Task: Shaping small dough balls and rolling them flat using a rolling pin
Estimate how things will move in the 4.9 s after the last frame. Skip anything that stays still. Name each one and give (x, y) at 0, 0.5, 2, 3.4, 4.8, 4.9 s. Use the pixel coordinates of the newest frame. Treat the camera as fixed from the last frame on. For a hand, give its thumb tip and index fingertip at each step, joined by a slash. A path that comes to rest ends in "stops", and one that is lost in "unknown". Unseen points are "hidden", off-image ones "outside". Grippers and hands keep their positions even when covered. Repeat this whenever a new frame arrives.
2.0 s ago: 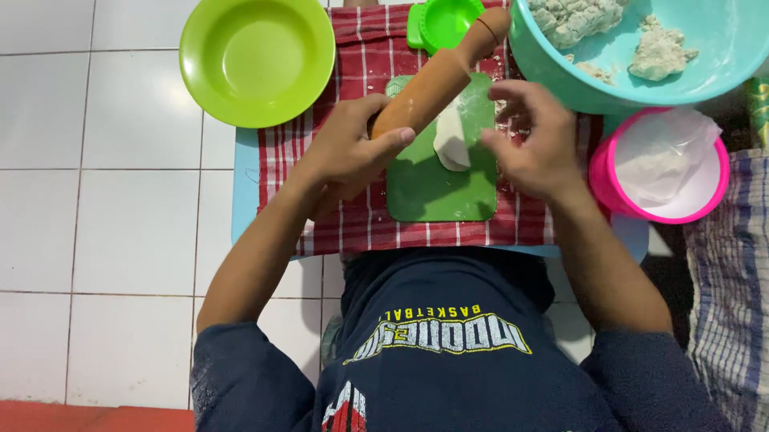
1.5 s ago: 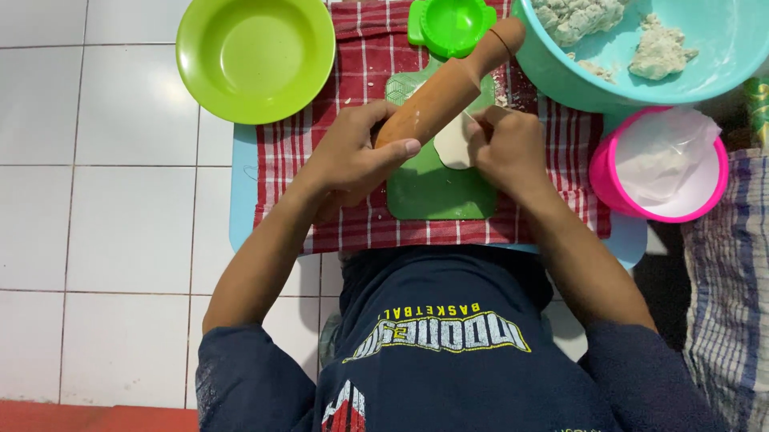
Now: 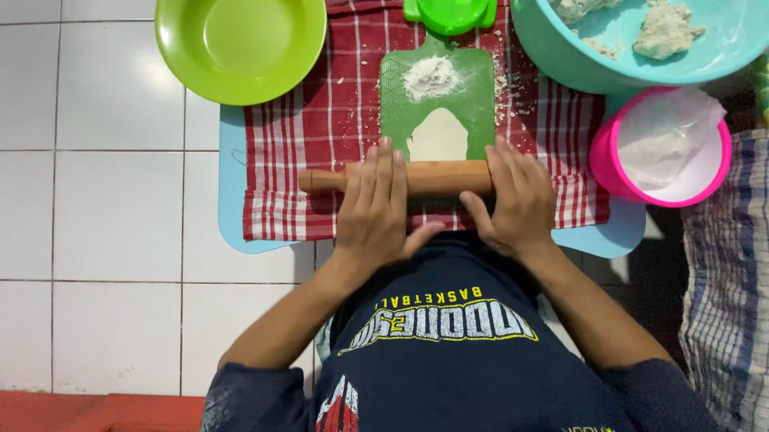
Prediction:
wooden rolling pin: (421, 179) (417, 151) (421, 176) (405, 82) (371, 56) (371, 56)
left hand: (449, 226)/(399, 153) (426, 164)/(387, 104) (441, 234)/(397, 162) (391, 103)/(381, 123) (348, 66)/(380, 88) (347, 65)/(379, 89)
right hand: (460, 198)/(488, 145) (460, 147)/(480, 108) (458, 189)/(485, 135) (502, 91)/(503, 67) (433, 115)/(429, 115) (440, 126)/(434, 125)

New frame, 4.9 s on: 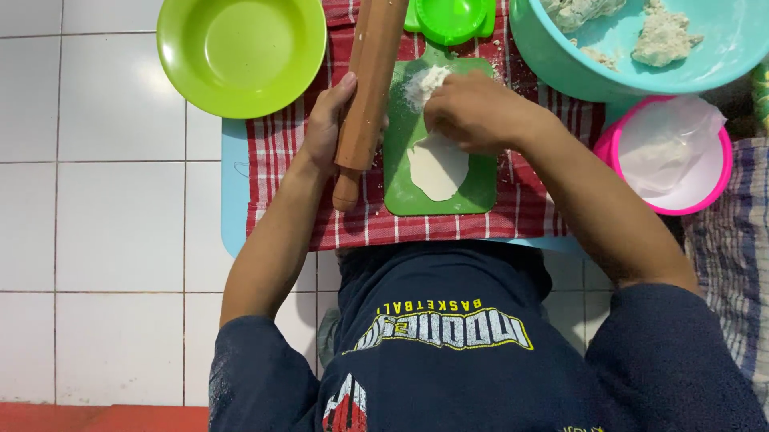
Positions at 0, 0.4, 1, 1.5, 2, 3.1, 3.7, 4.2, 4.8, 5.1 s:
wooden rolling pin: (375, 66) (374, 67) (373, 70) (355, 83) (351, 88) (343, 91) stops
small piece of white dough: (439, 162) (437, 165) (437, 160) (436, 156) (436, 156) (440, 165) (441, 164) (441, 162) (459, 132) (453, 130)
left hand: (351, 75)/(382, 98) (353, 76)/(383, 95) (355, 76)/(383, 98) (364, 91)/(334, 117) (378, 103)/(343, 95) (448, 129)/(449, 110) (446, 121)/(447, 123) (456, 136)/(452, 123) (446, 154)/(442, 140) (446, 139)/(444, 132)
right hand: (443, 133)/(437, 132) (447, 140)/(452, 144) (454, 117)/(449, 120) (459, 136)/(452, 130) (457, 136)/(453, 108) (461, 131)/(451, 107) (459, 134)/(449, 107) (451, 140)/(453, 115) (484, 126)/(499, 96) (479, 110)/(490, 85)

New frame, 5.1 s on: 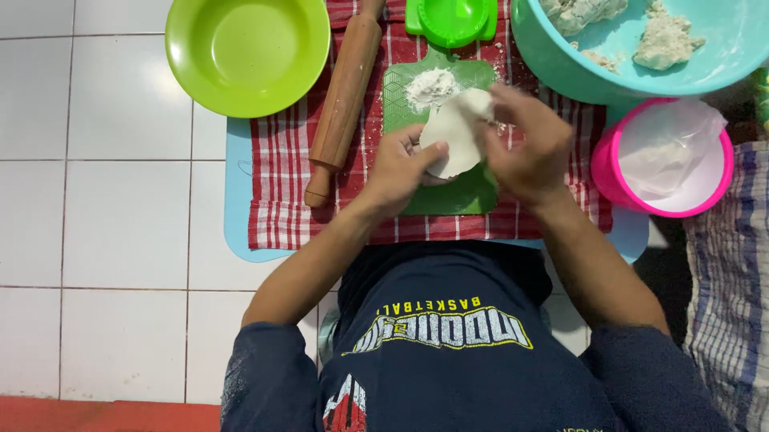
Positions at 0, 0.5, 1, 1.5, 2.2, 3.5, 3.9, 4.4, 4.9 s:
small piece of white dough: (454, 133) (444, 130) (455, 139) (457, 135) (443, 118) (466, 98) (485, 88) (470, 87) (455, 101)
left hand: (447, 142)/(446, 135) (449, 132)/(446, 130) (433, 117)/(440, 112) (450, 138)/(446, 121) (436, 119)/(440, 114) (473, 107)/(466, 86) (484, 96)/(484, 76) (461, 80)/(459, 64) (452, 81)/(451, 85)
right hand: (480, 113)/(490, 89) (457, 138)/(454, 123) (471, 133)/(470, 118) (475, 129)/(472, 121) (458, 144)/(465, 99) (472, 106)/(474, 89) (473, 100)/(482, 70) (466, 110)/(488, 66) (450, 114)/(468, 76)

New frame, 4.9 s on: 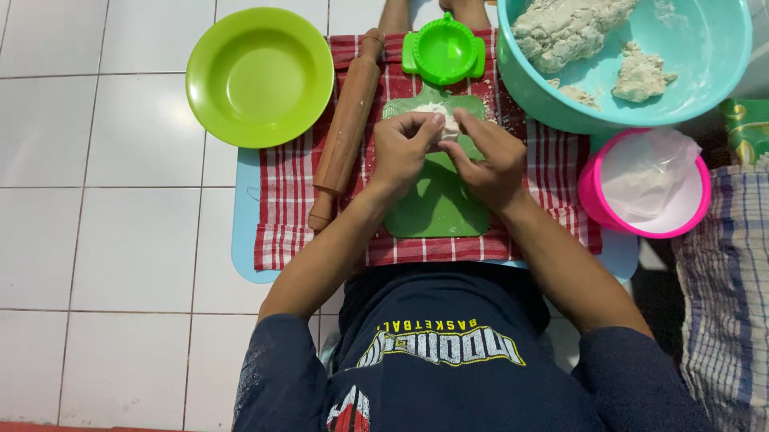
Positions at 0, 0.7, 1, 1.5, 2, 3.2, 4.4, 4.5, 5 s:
small piece of white dough: (446, 131) (444, 137) (444, 141) (448, 133) (455, 148) (456, 142) (456, 136) (457, 133) (460, 130)
left hand: (443, 113)/(443, 117) (444, 121)/(443, 121) (448, 126)/(446, 129) (450, 121)/(449, 124) (456, 136)/(456, 130) (449, 125)/(446, 145) (451, 127)/(448, 120) (454, 132)/(446, 117) (456, 136)/(449, 125)
right hand: (441, 142)/(456, 109) (440, 143)/(458, 118) (436, 147)/(446, 122) (455, 135)/(456, 117) (455, 132)/(456, 136) (448, 150)/(456, 160) (458, 137)/(451, 132) (472, 133)/(462, 112) (461, 131)/(465, 123)

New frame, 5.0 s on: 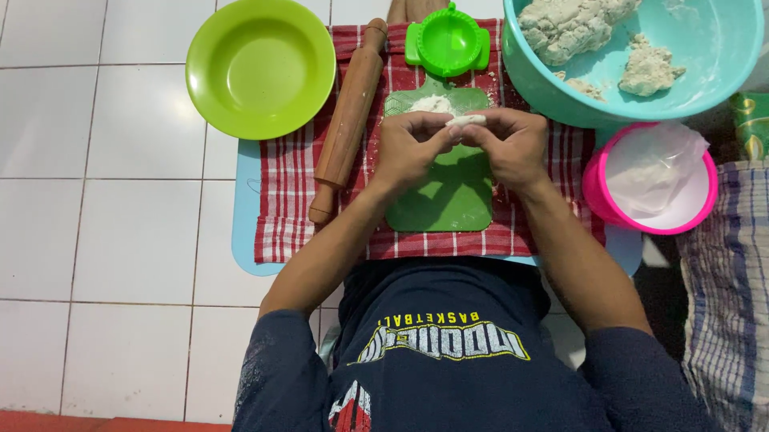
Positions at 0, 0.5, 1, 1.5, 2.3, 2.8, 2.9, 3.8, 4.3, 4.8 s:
small piece of white dough: (465, 122) (463, 121) (459, 127) (459, 122) (455, 133) (457, 137) (458, 132) (456, 134) (460, 152) (463, 130)
left hand: (461, 128)/(454, 117) (458, 129)/(459, 118) (460, 124)/(461, 117) (462, 127)/(459, 117) (452, 116)/(453, 132) (463, 134)/(457, 109) (455, 126)/(457, 117) (454, 128)/(455, 128) (462, 134)/(462, 134) (466, 138)/(458, 139)
right hand: (466, 123)/(470, 116) (458, 130)/(466, 108) (462, 131)/(462, 117) (464, 120)/(467, 117) (462, 120)/(463, 125) (458, 138)/(459, 135) (456, 133)/(458, 129) (455, 135)/(454, 134) (466, 127)/(464, 136) (466, 127)/(469, 135)

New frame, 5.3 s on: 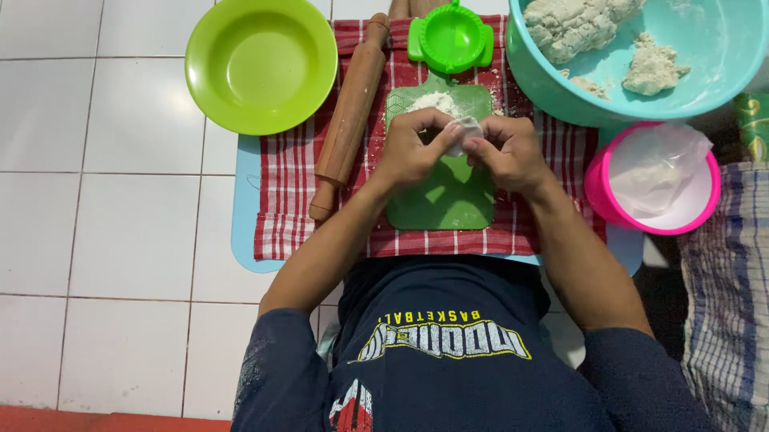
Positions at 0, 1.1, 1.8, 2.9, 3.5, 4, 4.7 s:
wooden rolling pin: (350, 113) (350, 113) (350, 113) (352, 118) (401, 129) (432, 145) (428, 140)
small piece of white dough: (463, 134) (461, 150) (464, 138) (442, 166) stops
left hand: (460, 126)/(462, 127) (464, 149)/(448, 156) (460, 125)/(458, 140) (372, 151)/(334, 141) (370, 161)/(366, 120) (441, 140)/(408, 124) (436, 127)/(402, 99)
right hand: (460, 139)/(468, 152) (466, 134)/(465, 140) (461, 139)/(468, 147) (451, 164)/(455, 155) (467, 141)/(470, 125) (464, 119)/(487, 123) (458, 113)/(474, 91)

